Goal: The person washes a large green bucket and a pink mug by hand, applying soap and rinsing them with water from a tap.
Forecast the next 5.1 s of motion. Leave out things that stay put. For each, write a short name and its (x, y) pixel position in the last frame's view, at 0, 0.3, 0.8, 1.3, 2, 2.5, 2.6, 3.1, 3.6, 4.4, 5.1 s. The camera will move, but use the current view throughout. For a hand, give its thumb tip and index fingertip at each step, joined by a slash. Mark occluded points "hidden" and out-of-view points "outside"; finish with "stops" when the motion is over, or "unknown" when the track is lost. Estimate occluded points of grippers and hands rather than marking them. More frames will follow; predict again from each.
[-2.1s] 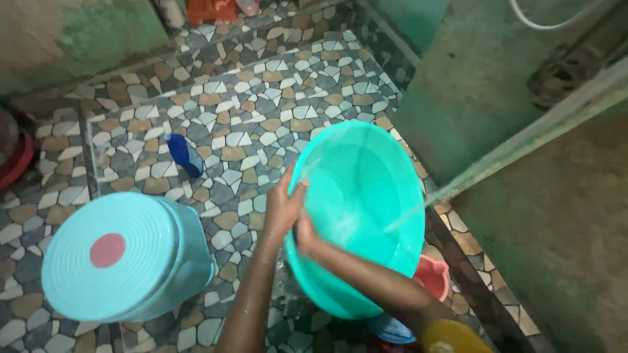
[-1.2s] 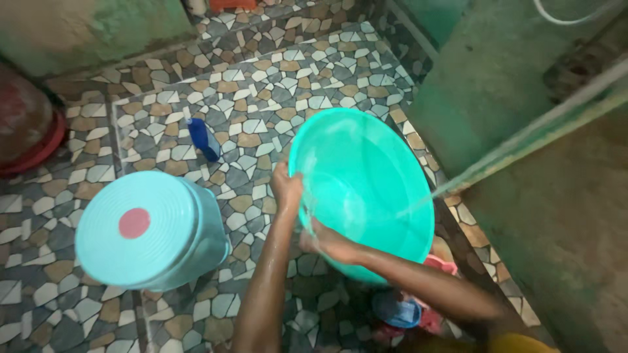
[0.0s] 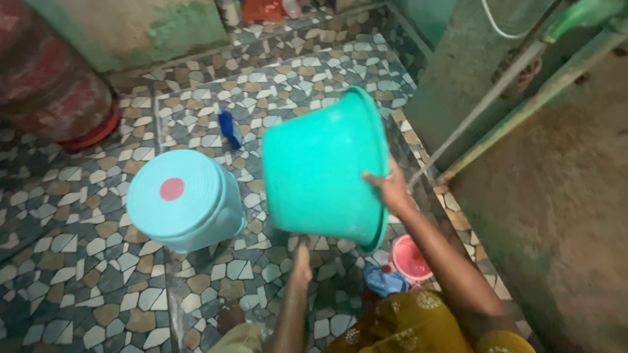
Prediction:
large green bucket: (327, 169) (352, 168) (366, 178) (366, 170) stops
pink mug: (411, 259) (411, 259) (411, 259) (412, 256) (398, 200) (403, 188) (407, 187) (414, 182) (445, 145) (451, 152) (443, 154)
left hand: (293, 232)/(298, 232) (298, 225)/(302, 222) (340, 233)/(346, 231) (353, 237)/(356, 241) (313, 221)/(309, 216) (317, 227)/(310, 222) (318, 228)/(309, 225) (412, 134)/(406, 110) outside outside outside
right hand: (365, 177)/(370, 162) (344, 227)/(337, 215) (411, 272)/(402, 261) (419, 268)/(419, 261) (414, 200)/(410, 197) (402, 197)/(401, 197) (403, 197)/(403, 196) (410, 187)/(408, 185) (451, 160)/(445, 156) (449, 163)/(442, 155) (449, 169)/(441, 159)

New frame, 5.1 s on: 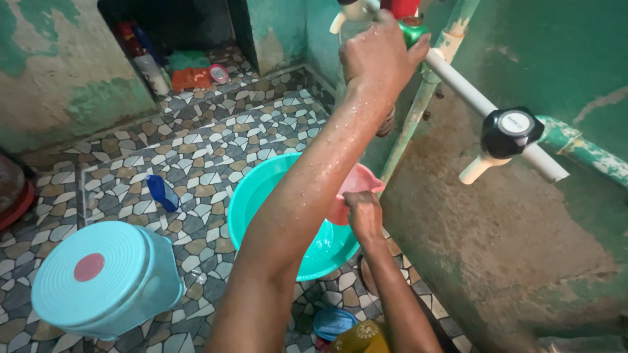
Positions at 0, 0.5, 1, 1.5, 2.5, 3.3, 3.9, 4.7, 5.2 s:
pink mug: (353, 193) (360, 198) (335, 204) (302, 242) (294, 210) (340, 217) (336, 214) stops
left hand: (427, 36)/(390, 38) (422, 47)/(386, 58) (266, 243)/(261, 241) (234, 257)/(232, 255) (254, 254)/(254, 253) (261, 257)/(260, 255) (271, 255)/(270, 252) (275, 255)/(275, 253) (277, 255)/(276, 253)
right hand: (353, 206)/(345, 199) (348, 206)/(344, 204) (345, 215)/(336, 209) (315, 242)/(306, 232) (305, 207)/(309, 199) (338, 232)/(338, 231) (336, 229)/(336, 231) stops

